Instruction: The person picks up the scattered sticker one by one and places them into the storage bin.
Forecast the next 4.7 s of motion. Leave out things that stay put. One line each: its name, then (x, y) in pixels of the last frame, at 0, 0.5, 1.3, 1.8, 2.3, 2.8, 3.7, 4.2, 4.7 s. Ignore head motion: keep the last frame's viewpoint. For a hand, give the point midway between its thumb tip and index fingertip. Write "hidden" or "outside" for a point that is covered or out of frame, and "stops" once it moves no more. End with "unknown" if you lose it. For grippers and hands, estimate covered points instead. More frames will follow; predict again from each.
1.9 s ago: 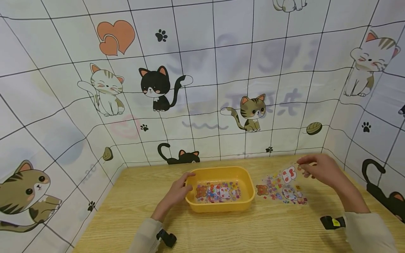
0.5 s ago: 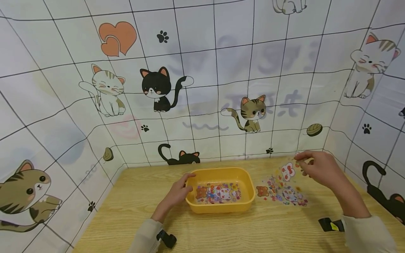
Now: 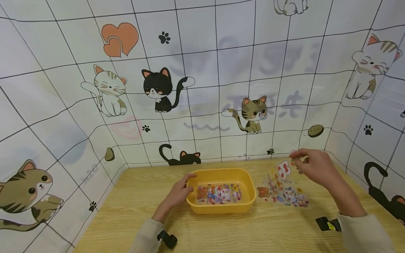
clear sticker sheet with white rabbit and red bow: (281, 171) (271, 161) (238, 161) (215, 175) (207, 180) (213, 188) (219, 191) stops
right hand: (293, 159) (282, 148) (248, 149) (220, 162) (214, 164) (224, 173) (235, 180) stops

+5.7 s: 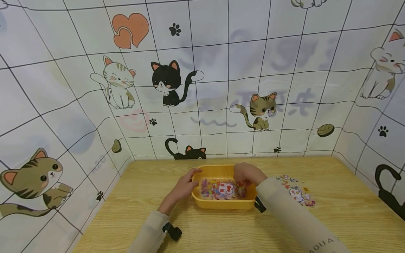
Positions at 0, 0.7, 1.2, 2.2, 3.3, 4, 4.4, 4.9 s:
right hand: (242, 182) (251, 168) (279, 175) (302, 191) (306, 196) (309, 189) (310, 183) (312, 176)

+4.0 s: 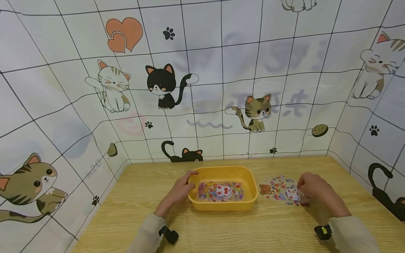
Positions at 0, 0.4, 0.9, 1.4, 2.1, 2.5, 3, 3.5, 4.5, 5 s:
clear sticker sheet with brown bear and white cat: (281, 191) (282, 189) (283, 185) (285, 179) (285, 172) (284, 168) (272, 168) (255, 169) (218, 181) (217, 183)
right hand: (304, 188) (305, 183) (307, 176) (309, 171) (310, 164) (309, 160) (295, 160) (276, 159) (233, 169) (228, 171)

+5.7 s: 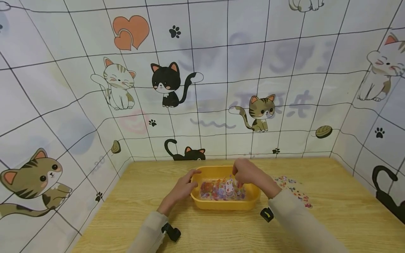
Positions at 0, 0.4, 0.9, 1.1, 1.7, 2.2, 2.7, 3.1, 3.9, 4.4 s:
right hand: (241, 178) (240, 179) (243, 176) (244, 175) (241, 180) (241, 183) (241, 184) (242, 184) (257, 169) (278, 176)

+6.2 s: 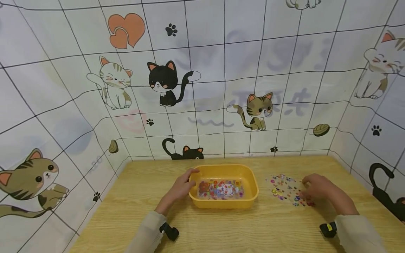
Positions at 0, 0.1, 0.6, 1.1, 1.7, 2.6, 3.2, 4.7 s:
clear sticker sheet with small colorful gems: (291, 190) (291, 190) (291, 191) (290, 190) (290, 190) (290, 187) (290, 183) (288, 173)
right hand: (305, 188) (305, 188) (304, 190) (304, 187) (304, 190) (307, 186) (306, 179) (299, 169)

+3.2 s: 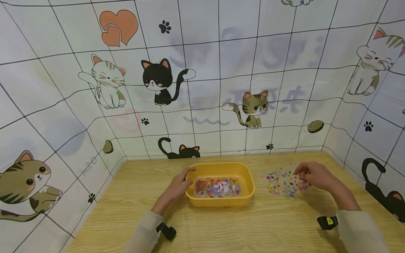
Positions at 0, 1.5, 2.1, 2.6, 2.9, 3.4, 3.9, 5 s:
clear sticker sheet with small colorful gems: (285, 180) (283, 170) (276, 169) (265, 168) (255, 168) (238, 175) (224, 181) (220, 186)
right hand: (301, 176) (295, 166) (289, 165) (276, 162) (266, 160) (249, 167) (234, 172) (229, 176)

